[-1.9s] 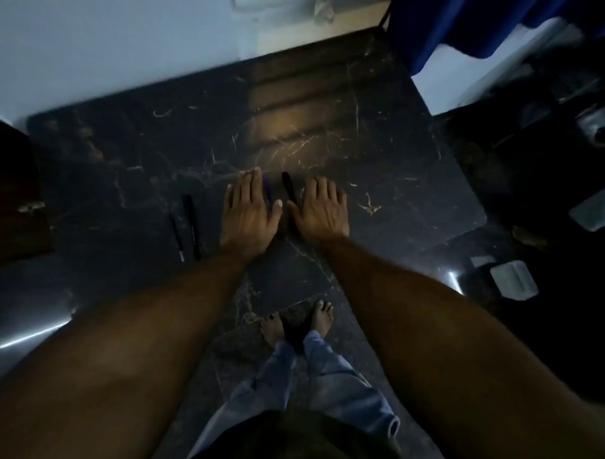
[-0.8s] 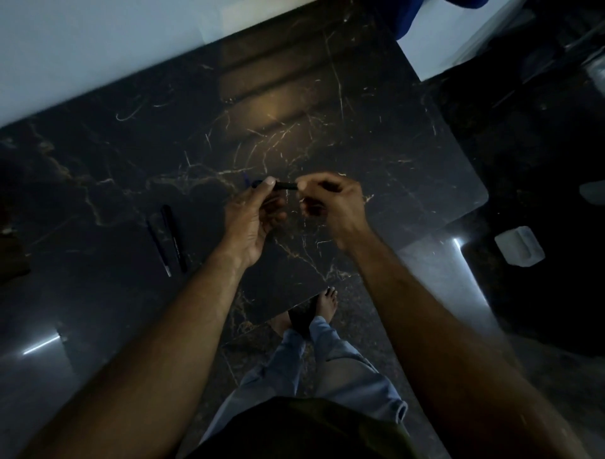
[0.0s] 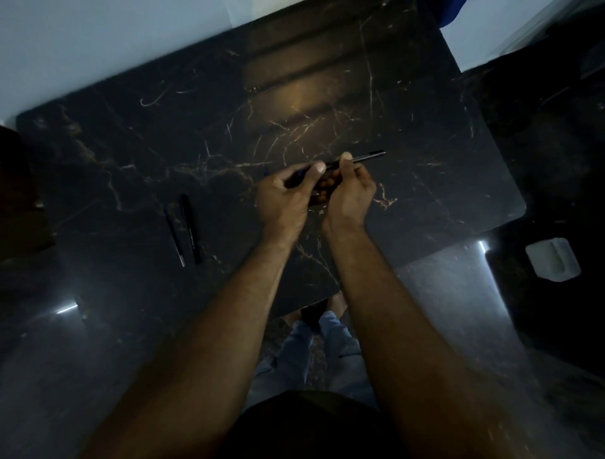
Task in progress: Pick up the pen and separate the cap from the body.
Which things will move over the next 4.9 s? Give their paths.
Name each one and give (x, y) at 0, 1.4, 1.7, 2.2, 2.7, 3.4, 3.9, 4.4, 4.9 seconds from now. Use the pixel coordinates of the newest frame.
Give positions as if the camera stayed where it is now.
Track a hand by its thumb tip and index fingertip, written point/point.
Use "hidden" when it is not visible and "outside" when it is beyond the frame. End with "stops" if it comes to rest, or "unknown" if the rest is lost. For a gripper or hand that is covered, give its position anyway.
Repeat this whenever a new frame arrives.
black pen barrel: (357, 158) (370, 164) (371, 155) (370, 158) (364, 157) (371, 154) (357, 159) (341, 159) (334, 162)
black and blue pen grip section: hidden (327, 170) (327, 161) (320, 160) (314, 166) (322, 164) (304, 172) (284, 177) (273, 173)
left hand: (316, 168)/(315, 166) (324, 173)/(319, 167) (320, 160)/(314, 168) (308, 145)/(306, 187) (302, 143)/(308, 191) (316, 159)/(313, 170) (289, 156)/(299, 187) (269, 165)/(286, 191) (274, 177)/(273, 173)
right hand: (348, 161)/(339, 172) (343, 161)/(348, 177) (343, 151)/(344, 166) (338, 154)/(340, 164) (335, 157)/(333, 167) (343, 155)/(340, 166) (326, 162)/(324, 172) (312, 163)/(308, 170) (300, 168)/(297, 171)

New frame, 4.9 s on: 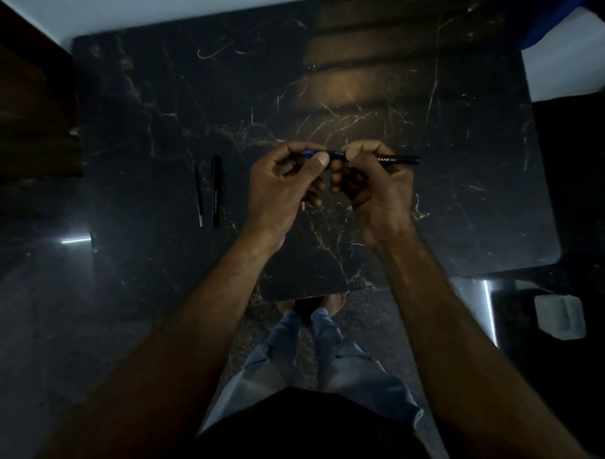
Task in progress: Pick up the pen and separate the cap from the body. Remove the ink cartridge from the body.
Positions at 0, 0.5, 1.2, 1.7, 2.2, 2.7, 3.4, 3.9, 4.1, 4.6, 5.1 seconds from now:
black pen barrel: (384, 159) (419, 153) (432, 167) (430, 171) (428, 162) (410, 145) (438, 152) (450, 152) (444, 154) (445, 152) (443, 143)
black and blue pen grip section: (320, 154) (305, 154) (320, 181) (323, 179) (328, 180) stops
blue ink cartridge: hidden (357, 151) (371, 158) (370, 163) (373, 153) (357, 149) (341, 164) (345, 176) stops
blue ink cartridge: hidden (316, 194) (316, 194) (316, 194) (316, 194) (316, 194) (316, 194) (316, 194) (316, 194) (317, 174) (397, 87)
left hand: (319, 159)/(318, 155) (302, 166)/(300, 158) (323, 183)/(323, 173) (326, 184)/(321, 171) (322, 153)/(335, 142) (345, 156)/(343, 146) (320, 166)/(319, 161) (307, 163)/(309, 158) (303, 183)/(296, 187) (311, 187)/(288, 195) (336, 111)/(342, 117)
right hand: (348, 156)/(345, 158) (376, 152)/(380, 152) (391, 161)/(393, 162) (390, 165)/(391, 167) (389, 157)/(390, 158) (373, 147)/(370, 149) (403, 150)/(398, 154) (415, 150)/(410, 156) (410, 154)/(406, 159) (410, 152)/(407, 157) (413, 141)/(398, 134)

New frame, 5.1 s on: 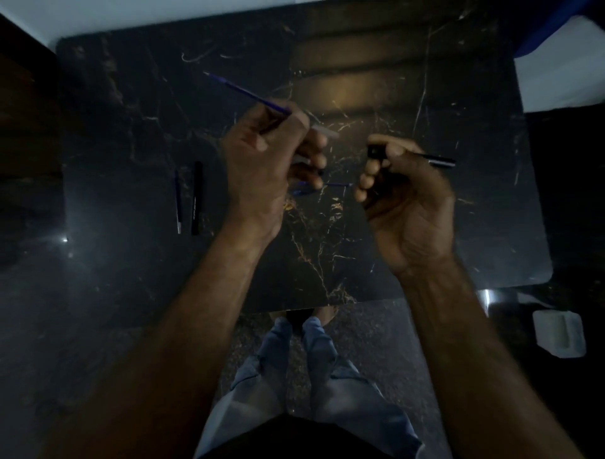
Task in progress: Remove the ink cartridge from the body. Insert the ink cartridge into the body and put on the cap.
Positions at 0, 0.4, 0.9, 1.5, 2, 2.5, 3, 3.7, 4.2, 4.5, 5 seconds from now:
black pen barrel: (414, 157) (414, 150) (406, 157) (364, 142) (335, 136) (394, 158) (429, 167) (460, 127) (443, 115) (397, 110) (382, 124)
black and blue pen grip section: (302, 191) (302, 191) (302, 191) (302, 191) (302, 191) (306, 190) (317, 167) (332, 111) (331, 106) (321, 100) (309, 102)
blue ink cartridge: (271, 105) (290, 125) (332, 156) (261, 125) (198, 98) (352, 127) (386, 137) (394, 90) (377, 74) hidden hidden
left hand: (302, 121)/(306, 128) (328, 125)/(330, 125) (347, 143)/(346, 137) (294, 120)/(335, 117) (293, 116)/(328, 109) (301, 200)/(298, 189) (314, 177)/(308, 169) (324, 122)/(324, 108) (325, 114)/(326, 100) (324, 109)/(324, 102) (312, 116)/(317, 99)
right hand: (383, 154)/(368, 147) (385, 144)/(382, 148) (376, 154)/(374, 152) (336, 139)/(332, 139) (316, 130)/(306, 132) (389, 157)/(384, 154) (411, 163)/(404, 162) (430, 118)/(421, 123) (414, 110)/(409, 111) (369, 112)/(366, 101) (358, 100)/(349, 128)

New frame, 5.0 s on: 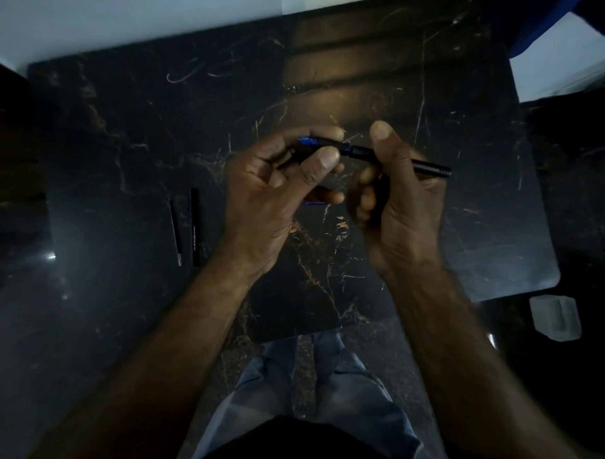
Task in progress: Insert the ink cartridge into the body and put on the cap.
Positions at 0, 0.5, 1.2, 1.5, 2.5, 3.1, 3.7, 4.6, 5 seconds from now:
black pen barrel: (402, 162) (389, 159) (387, 169) (388, 172) (387, 189) (388, 160) (399, 156) (451, 185) (502, 158)
black pen cap: hidden hidden hidden hidden hidden hidden hidden (325, 160) (352, 165)
black and blue pen grip section: (323, 144) (311, 153) (311, 162) (312, 165) (316, 185) (308, 161) (328, 161) (391, 181) (418, 157)
left hand: (325, 156)/(330, 138) (311, 160)/(317, 148) (311, 166)/(319, 152) (315, 168)/(321, 154) (320, 186)/(326, 173) (310, 160)/(318, 149) (331, 160)/(332, 137) (321, 173)/(318, 158) (339, 183)/(342, 154)
right hand: (373, 136)/(366, 167) (377, 149)/(373, 170) (377, 169)/(372, 170) (378, 172)/(374, 161) (389, 158)/(381, 178) (374, 162)/(370, 142) (382, 147)/(381, 166) (436, 177)/(423, 187) (482, 149)/(463, 156)

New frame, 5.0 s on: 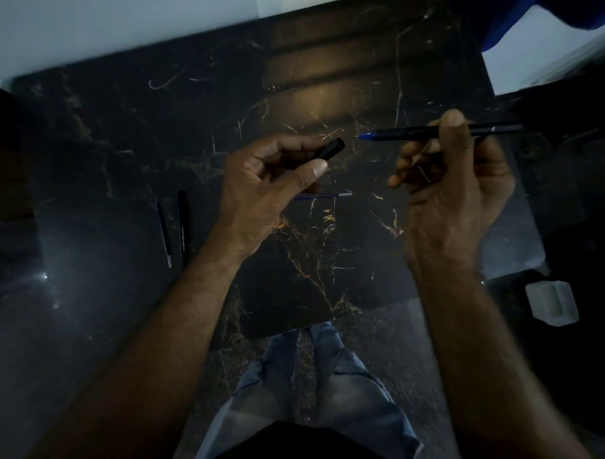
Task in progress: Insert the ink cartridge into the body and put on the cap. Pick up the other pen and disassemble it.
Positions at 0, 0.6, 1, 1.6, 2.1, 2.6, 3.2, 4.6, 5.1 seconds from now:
black pen barrel: (463, 131) (413, 138) (388, 155) (334, 172) stops
black pen cap: (327, 151) (320, 156) (305, 138) (306, 163) (307, 155) (307, 155) (303, 153) stops
black pen barrel: (184, 235) (184, 235) (184, 235) (184, 235) (184, 235) (184, 235) (154, 240) hidden hidden
left hand: (316, 170)/(316, 141) (328, 162)/(326, 142) (324, 144)/(323, 132) (288, 167)/(292, 155) (276, 180)/(283, 167) (278, 186)/(285, 174) (164, 197)/(157, 203) unknown
right hand: (446, 125)/(429, 134) (390, 139)/(385, 149) (366, 153)/(363, 153) (340, 176)/(344, 166) (336, 174)/(343, 160) (336, 175)/(344, 159) (204, 222)/(204, 213) unknown

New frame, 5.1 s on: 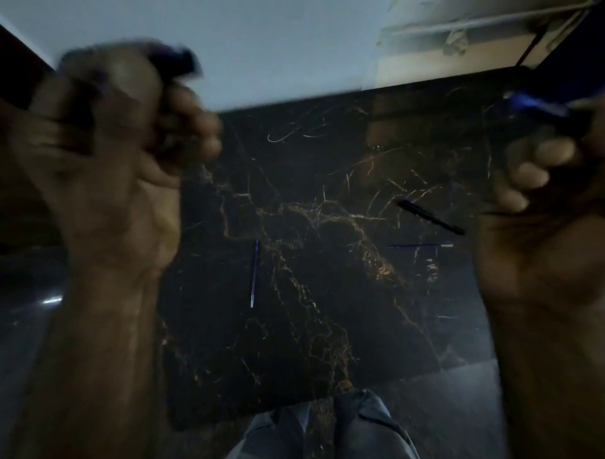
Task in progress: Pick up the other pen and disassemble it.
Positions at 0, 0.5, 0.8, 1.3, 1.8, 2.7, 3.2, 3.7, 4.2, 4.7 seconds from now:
black pen barrel: hidden (419, 229) (390, 240) (381, 236) (394, 230) (393, 185) (380, 184) (377, 193) (389, 205) (405, 203)
black pen cap with blue clip: hidden (285, 248) (272, 251) (269, 245) (270, 245) stops
black and blue pen grip section: hidden (357, 229) (334, 244) (327, 242) (332, 228) (328, 174) (316, 176) (316, 195) (319, 209) (305, 203)

